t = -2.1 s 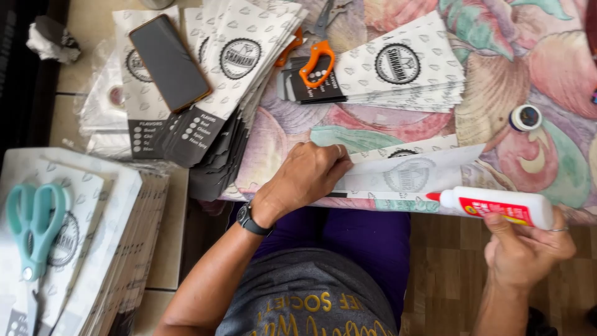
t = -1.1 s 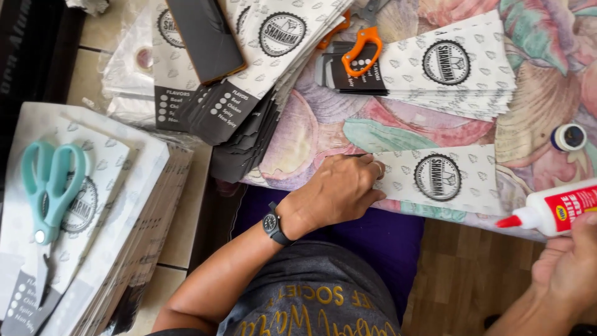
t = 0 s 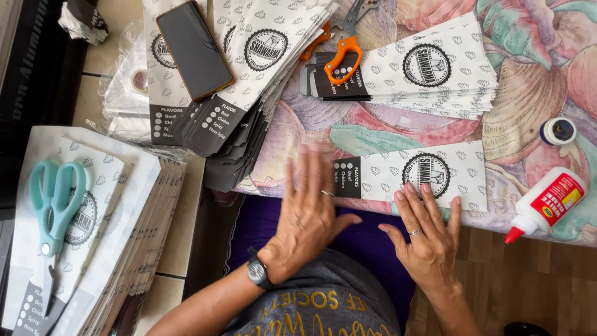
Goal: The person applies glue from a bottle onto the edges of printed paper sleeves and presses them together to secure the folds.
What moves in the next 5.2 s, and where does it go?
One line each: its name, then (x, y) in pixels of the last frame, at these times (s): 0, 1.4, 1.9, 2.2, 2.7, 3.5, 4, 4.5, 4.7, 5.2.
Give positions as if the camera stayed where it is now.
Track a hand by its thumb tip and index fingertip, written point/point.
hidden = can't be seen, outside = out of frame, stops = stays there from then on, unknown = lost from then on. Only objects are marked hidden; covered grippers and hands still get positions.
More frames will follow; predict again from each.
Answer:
white glue bottle with red nozzle: (550, 202) (550, 202) (550, 202) (550, 202) (550, 202) (550, 202) (557, 213) (513, 212) (549, 217) (459, 203)
printed shawarma paper sleeve: (406, 175) (405, 175) (402, 175) (375, 197) (263, 82) (251, 69) stops
printed shawarma paper sleeve: (405, 70) (405, 70) (405, 70) (405, 70) (405, 73) (392, 177) (395, 175) (402, 171) stops
left hand: (366, 219)/(328, 156) (414, 197)/(403, 151) (381, 224)/(383, 160) (338, 195)/(364, 179) (222, 111)/(231, 112) (279, 121)/(254, 88) (368, 196)/(369, 176) (368, 163)/(357, 163) (371, 163)/(357, 163) (370, 156)/(356, 159)
right hand: (379, 223)/(396, 194) (430, 181)/(464, 140) (424, 178)/(488, 126) (435, 104)/(432, 77) (424, 95)/(417, 87) (449, 201)/(458, 181) (557, 205)/(574, 204) (511, 213)/(553, 213) (548, 215)/(594, 220) (456, 203)/(491, 197)

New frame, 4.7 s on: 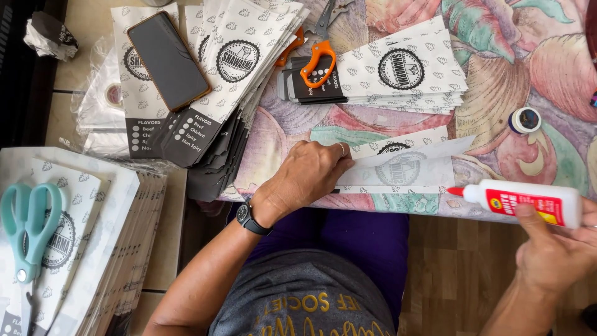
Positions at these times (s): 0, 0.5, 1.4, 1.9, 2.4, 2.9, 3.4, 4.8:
white glue bottle with red nozzle: (522, 203) (438, 195) (525, 193) (520, 193) stops
printed shawarma paper sleeve: (384, 167) (380, 164) (372, 167) (376, 168) (375, 168) (373, 165) (293, 114) (226, 74)
printed shawarma paper sleeve: (381, 74) (381, 74) (381, 74) (381, 74) (381, 74) (381, 74) (381, 74) (378, 164)
left hand: (351, 162)/(338, 162) (349, 155)/(337, 159) (354, 180)/(347, 175) (356, 185)/(358, 169) (284, 183)/(301, 164) (348, 211)/(357, 176) (249, 133)/(238, 117) (336, 174)/(344, 164)
right hand: (521, 201)/(563, 202) (435, 195)/(467, 187) (549, 180)/(553, 175) (396, 200)/(405, 174) (400, 215)/(436, 172) (381, 187)/(401, 134) (424, 99)/(431, 75) (511, 189)/(558, 180)

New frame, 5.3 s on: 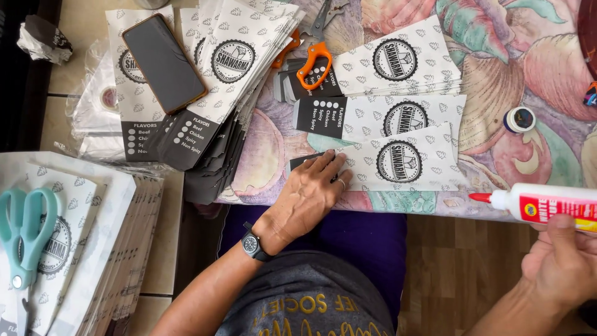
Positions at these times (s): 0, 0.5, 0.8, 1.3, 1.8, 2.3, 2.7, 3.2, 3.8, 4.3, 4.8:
white glue bottle with red nozzle: (547, 205) (519, 197) (498, 193) (358, 189) (508, 181) (509, 189) (509, 189) (509, 189) (509, 189) (509, 189) (520, 185)
printed shawarma paper sleeve: (379, 165) (384, 163) (383, 163) (385, 159) (381, 163) (378, 167) (377, 167) (370, 172) (236, 89) (223, 79) (224, 75)
printed shawarma paper sleeve: (383, 119) (383, 119) (383, 119) (383, 119) (383, 119) (383, 119) (383, 119) (383, 119) (375, 137) (361, 173) (354, 175)
left hand: (336, 181)/(349, 171) (323, 158)/(335, 162) (326, 156)/(336, 157) (342, 144)/(336, 149) (340, 183)/(353, 166) (348, 201)/(359, 184) (281, 206)/(294, 189) (351, 206)/(361, 182) (228, 111)/(211, 115) (261, 118)/(219, 97) (337, 204)/(333, 183)
right hand: (562, 212)/(584, 203) (512, 199)/(547, 209) (496, 199)/(534, 207) (359, 196)/(382, 186) (535, 175)/(541, 175) (387, 199)/(391, 175) (417, 216)/(441, 178) (447, 202)/(474, 179) (384, 189)/(384, 153) (370, 227)/(370, 191) (513, 193)/(561, 183)

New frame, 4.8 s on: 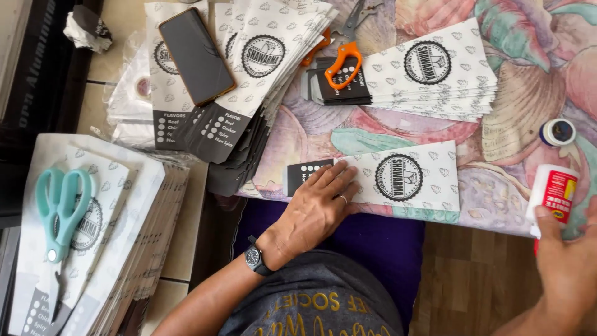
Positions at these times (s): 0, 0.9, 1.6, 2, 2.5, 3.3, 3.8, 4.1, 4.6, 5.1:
white glue bottle with red nozzle: (553, 200) (521, 223) (453, 209) (361, 187) (546, 196) stops
printed shawarma paper sleeve: (378, 178) (404, 172) (408, 169) (410, 168) (398, 171) (396, 172) (398, 172) (397, 171) (394, 171) (405, 180)
left hand: (358, 206)/(356, 185) (378, 165)/(368, 173) (378, 151)/(364, 156) (375, 143)/(370, 148) (370, 190)/(367, 183) (338, 190)/(345, 189) (359, 206)/(362, 192) (358, 200)/(361, 192) (358, 185)/(345, 141) (375, 217)/(368, 155)
right hand: (544, 208)/outside (506, 226)/(553, 226) (446, 214)/(496, 213) (357, 196)/(379, 183) (559, 194)/(553, 204) (444, 200)/(442, 199) (430, 185)/(426, 179) (404, 197)/(419, 143) (407, 198)/(430, 138) (460, 211)/(481, 140)

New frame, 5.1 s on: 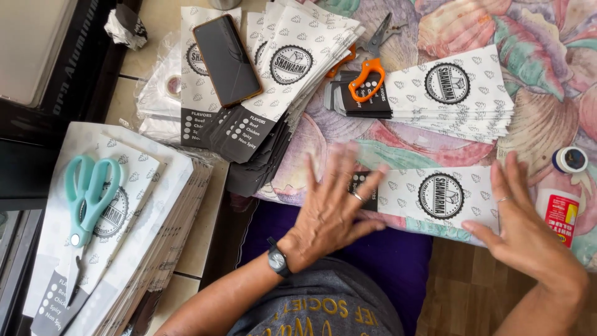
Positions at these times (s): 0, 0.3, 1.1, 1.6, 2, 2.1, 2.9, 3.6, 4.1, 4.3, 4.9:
white glue bottle with red nozzle: (559, 215) (559, 215) (559, 215) (559, 206) (551, 232) (575, 232) (587, 249) (531, 242) (546, 241) (481, 227) (422, 213)
printed shawarma paper sleeve: (419, 194) (403, 207) (283, 86) stops
printed shawarma paper sleeve: (425, 87) (425, 87) (422, 151) (419, 180) (420, 181) (419, 181) (419, 188) (424, 188) (425, 189) (427, 185) (428, 185)
left hand: (387, 228)/(385, 167) (372, 214)/(392, 201) (294, 121)/(269, 99) (363, 180)/(368, 154) (375, 194)/(381, 186) (384, 201)/(379, 188) (380, 207)/(384, 198) (391, 190)/(376, 188) (389, 180)/(376, 182) (389, 173)/(374, 179) (387, 174)/(376, 177)
right hand: (471, 229)/(496, 161) (460, 130)/(459, 96) (449, 185)/(436, 180) (534, 212)/(535, 200) (554, 231)/(562, 227) (578, 239)/outside outside (525, 246)/(561, 256) (538, 244)/(579, 254) (479, 231)/(510, 231) (427, 224)/(449, 212)

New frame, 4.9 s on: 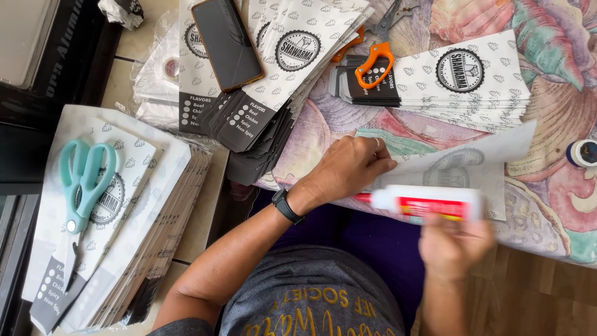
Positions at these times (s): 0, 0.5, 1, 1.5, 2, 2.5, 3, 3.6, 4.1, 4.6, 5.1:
white glue bottle with red nozzle: (426, 203) (560, 217) (574, 217) stops
printed shawarma paper sleeve: (434, 175) (422, 175) (422, 176) (423, 176) (422, 175) (420, 175) (420, 175) (419, 175) (405, 194) (301, 72) (291, 58)
printed shawarma paper sleeve: (437, 74) (437, 74) (437, 74) (437, 74) (437, 74) (437, 74) (437, 74) (437, 74) (437, 74) (437, 73) (450, 87)
left hand: (391, 162)/(380, 166) (369, 183)/(383, 176) (350, 179)/(360, 175) (350, 181)/(361, 176) (366, 197)/(375, 181) (401, 182)/(401, 176) (351, 170)/(340, 131) (390, 208)/(392, 167) (371, 205)/(365, 197) (266, 92)/(254, 96) (298, 107)/(272, 83)
right hand: (431, 215)/(454, 204) (580, 212)/(595, 239) (454, 210)/(453, 207) (457, 207)/(454, 208) (415, 196)/(430, 160) (421, 204)/(449, 148) (422, 204)/(451, 147) (428, 203)/(459, 152) (515, 197)/(539, 152) (442, 107)/(442, 89) (485, 113)/(460, 108)

